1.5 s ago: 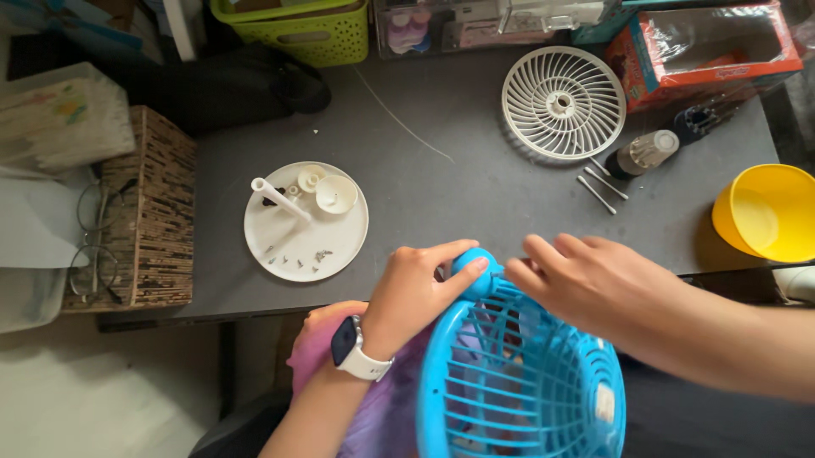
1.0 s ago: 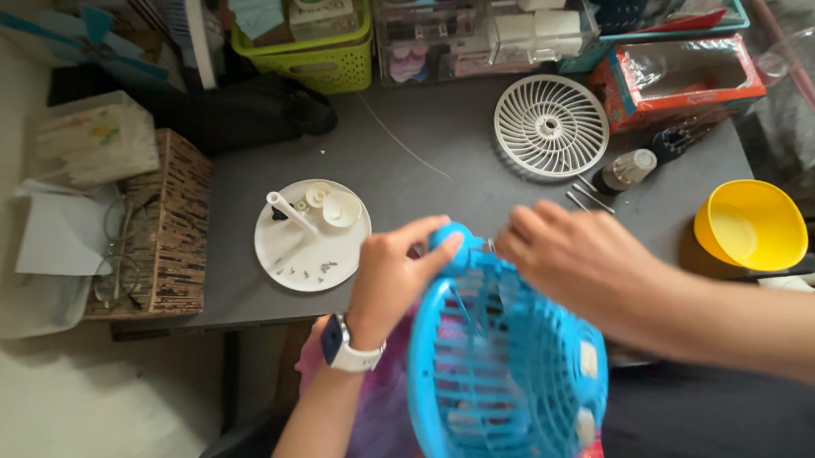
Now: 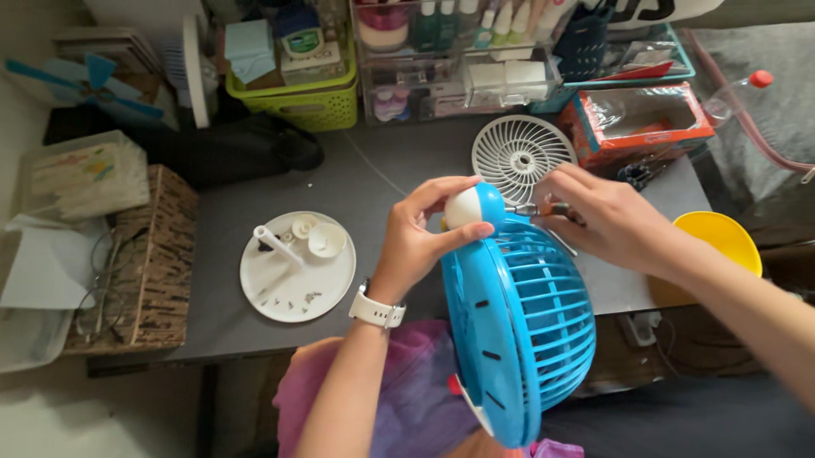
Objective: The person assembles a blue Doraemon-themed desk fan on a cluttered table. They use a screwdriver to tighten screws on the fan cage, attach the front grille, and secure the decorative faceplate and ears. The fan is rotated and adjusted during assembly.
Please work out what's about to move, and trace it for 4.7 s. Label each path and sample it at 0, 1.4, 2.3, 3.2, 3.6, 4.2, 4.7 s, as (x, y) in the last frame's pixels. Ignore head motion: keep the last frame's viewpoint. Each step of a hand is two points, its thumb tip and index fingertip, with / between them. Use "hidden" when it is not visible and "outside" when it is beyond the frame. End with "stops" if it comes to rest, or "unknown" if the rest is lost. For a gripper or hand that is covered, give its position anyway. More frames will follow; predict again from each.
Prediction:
blue domed fan cage: (541, 318) (536, 307) (548, 261) (560, 213) (528, 263) (526, 275) (514, 273)
blue spoked front grille: (484, 337) (485, 331) (509, 310) (544, 264) (512, 334) (520, 351) hidden
small screwdriver: (541, 209) (505, 176) (519, 151) (684, 312) (601, 364) (695, 337) (456, 263)
white dome cap: (462, 210) (443, 214) (454, 203) (428, 205) (407, 264) hidden hidden
left hand: (486, 232)/(477, 183) (462, 235)/(448, 187) (483, 218)/(458, 184) (451, 215)/(438, 180) (432, 296)/(437, 245) (442, 302)/(426, 264) (437, 308)/(430, 259)
right hand: (541, 226)/(539, 202) (475, 229)/(496, 203) (492, 196)/(510, 175) (609, 315)/(663, 299) (586, 337)/(606, 342) (671, 352)/(677, 327) (469, 276)/(462, 265)

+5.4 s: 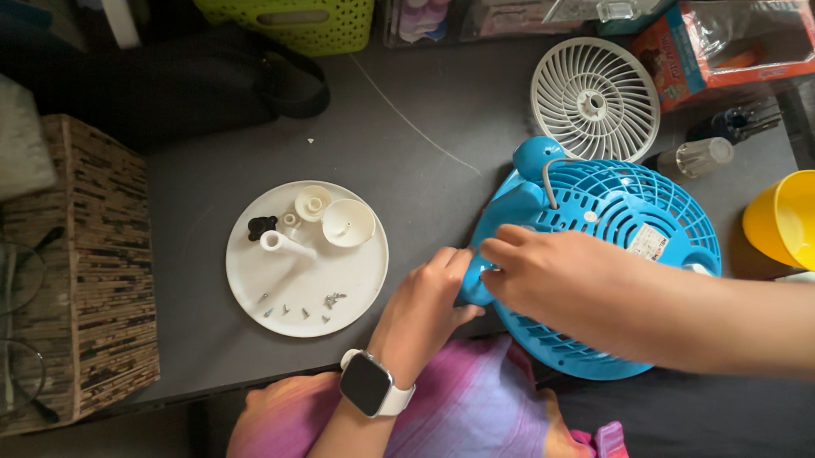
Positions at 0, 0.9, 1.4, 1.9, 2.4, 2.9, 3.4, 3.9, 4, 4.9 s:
blue domed fan cage: (605, 242) (604, 241) (605, 240) (609, 240) (603, 232) (607, 234) (605, 293) (595, 297) (598, 300) (613, 286)
small screwdriver: (489, 268) hidden hidden hidden hidden hidden (522, 262) (512, 264) (513, 261) (544, 223)
left hand: (476, 315)/(471, 260) (475, 313)/(468, 263) (472, 309)/(474, 261) (477, 295)/(492, 258) (493, 300)/(482, 256) (479, 311)/(468, 263) (503, 305)/(492, 253) (501, 304)/(493, 254) (500, 302)/(492, 249) (498, 307)/(482, 218)
right hand: (549, 303)/(512, 281) (510, 301)/(516, 282) (513, 304)/(500, 289) (516, 292)/(513, 281) (535, 290)/(512, 264) (529, 289)/(521, 273) (568, 262)/(522, 248) (548, 270)/(527, 248) (546, 267)/(522, 246) (552, 275)/(564, 224)

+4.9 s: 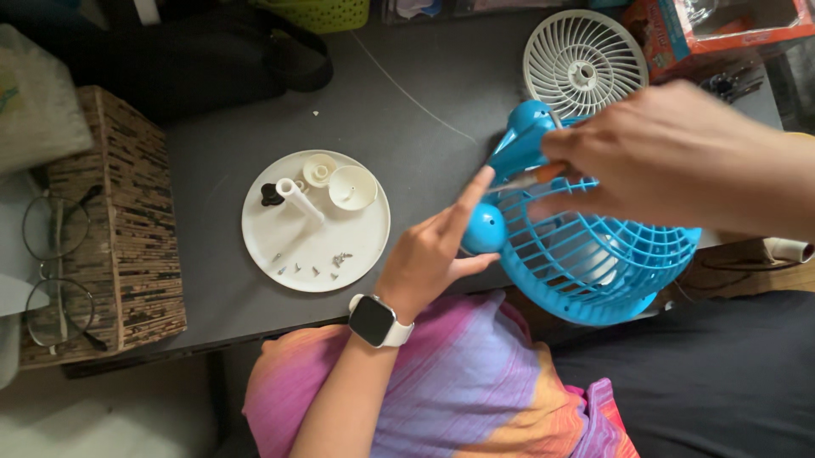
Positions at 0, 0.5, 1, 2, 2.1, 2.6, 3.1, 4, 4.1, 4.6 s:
blue domed fan cage: (599, 235) (606, 190) (602, 207) (632, 226) (638, 224) (649, 221) (647, 218) (641, 217) (644, 216) (629, 219)
blue spoked front grille: (567, 305) (577, 300) (547, 278) (536, 220) (539, 218) (542, 208) (550, 206) (556, 220) (559, 218) (550, 238)
small screwdriver: (535, 177) (465, 204) (499, 190) (567, 146) (574, 146) (605, 161) (608, 155) (580, 161) (575, 166) (529, 193)
white dome cap: hidden (470, 229) (475, 224) (449, 198) (447, 199) (452, 211) (470, 198) (479, 219) (476, 222) (464, 231)
left hand: (494, 262)/(478, 175) (505, 248)/(423, 159) (511, 251)/(482, 177) (470, 221)/(450, 176) (468, 221)/(449, 175) (471, 220)/(461, 172) (498, 227)/(478, 169) (494, 251)/(493, 193) (489, 249)/(490, 193) (478, 243)/(480, 196)
right hand: (541, 224)/(554, 178) (504, 254)/(482, 201) (519, 252)/(505, 181) (565, 227)/(541, 140) (565, 229)/(541, 144) (589, 232)/(570, 164) (590, 223)/(563, 153) (574, 223)/(535, 147) (570, 225)/(531, 148) (546, 240)/(527, 178)

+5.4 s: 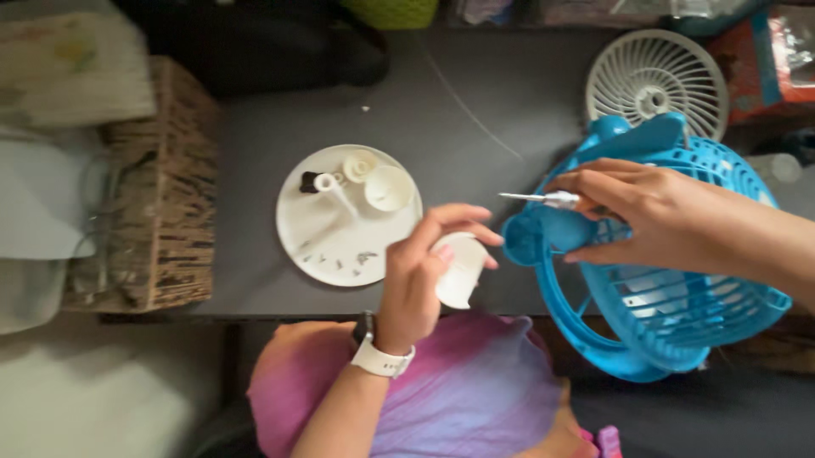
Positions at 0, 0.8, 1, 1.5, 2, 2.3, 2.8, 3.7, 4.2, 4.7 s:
blue domed fan cage: (669, 267) (681, 256) (687, 254) (695, 252) (692, 248) (692, 247) (697, 234) (709, 234) (699, 234) outside
small screwdriver: (560, 200) (612, 176) (620, 176) (593, 161) (616, 157) (622, 153) (709, 115) (693, 171) (687, 174) outside
white dome cap: (460, 268) (481, 161) (494, 160) (494, 149) stops
left hand: (444, 251)/(477, 216) (489, 164)/(490, 138) (492, 157)/(498, 134) (556, 196)/(576, 202) (571, 210)/(585, 206) (572, 208)/(590, 204) (570, 209)/(588, 204) (580, 215)/(597, 203) (580, 219)/(594, 204) (753, 192)/(788, 189)
right hand: (571, 261)/(555, 184) (599, 254)/(590, 164) (607, 255)/(599, 164) (603, 237)/(606, 171) (607, 239)/(602, 153) (604, 240)/(599, 149) (727, 157)/(729, 133) (715, 192)/(699, 164) (708, 193)/(687, 164) outside

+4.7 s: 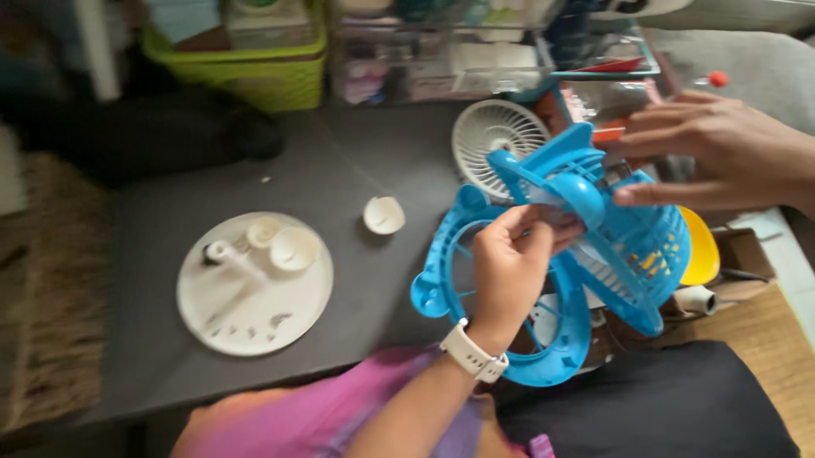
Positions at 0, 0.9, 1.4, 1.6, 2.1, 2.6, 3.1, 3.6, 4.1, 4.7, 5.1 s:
blue domed fan cage: (618, 235) (641, 244) (609, 249) (618, 243) (605, 254) (536, 330) (533, 338) (526, 338) (520, 340) (518, 338) (514, 332)
small screwdriver: (618, 186) (645, 211) (602, 179) (614, 161) (600, 196) (563, 320) (548, 324) (539, 326) (533, 317) (531, 326) (523, 312)
left hand: (549, 220)/(567, 215) (585, 257)/(597, 246) (549, 247)/(573, 235) (569, 232)/(596, 214) (560, 282)/(567, 258) (500, 399)/(512, 380) (495, 398)/(505, 383) (486, 397)/(498, 381) (481, 393)/(494, 380) (484, 393)/(496, 381) (480, 386)/(493, 376)
right hand: (626, 203)/(612, 159) (648, 236)/(647, 200) (609, 211)/(596, 187) (611, 192)/(588, 171) (600, 228)/(589, 198) (593, 338)/(572, 304) (577, 339)/(561, 306) (568, 333)/(544, 306) (573, 322)/(534, 300) (560, 333)/(528, 310) (561, 321)/(517, 301)

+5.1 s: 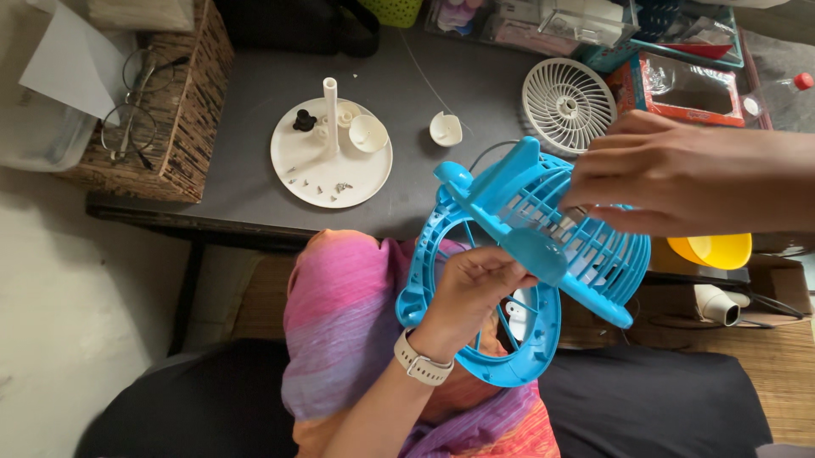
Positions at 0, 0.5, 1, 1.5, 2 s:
small screwdriver: (573, 216) (565, 222) (576, 212) (574, 225) (602, 208)
right hand: (605, 228)/(570, 207) (590, 233)/(564, 214) (599, 230)/(564, 208) (609, 229)/(569, 212) (615, 226)/(587, 201)

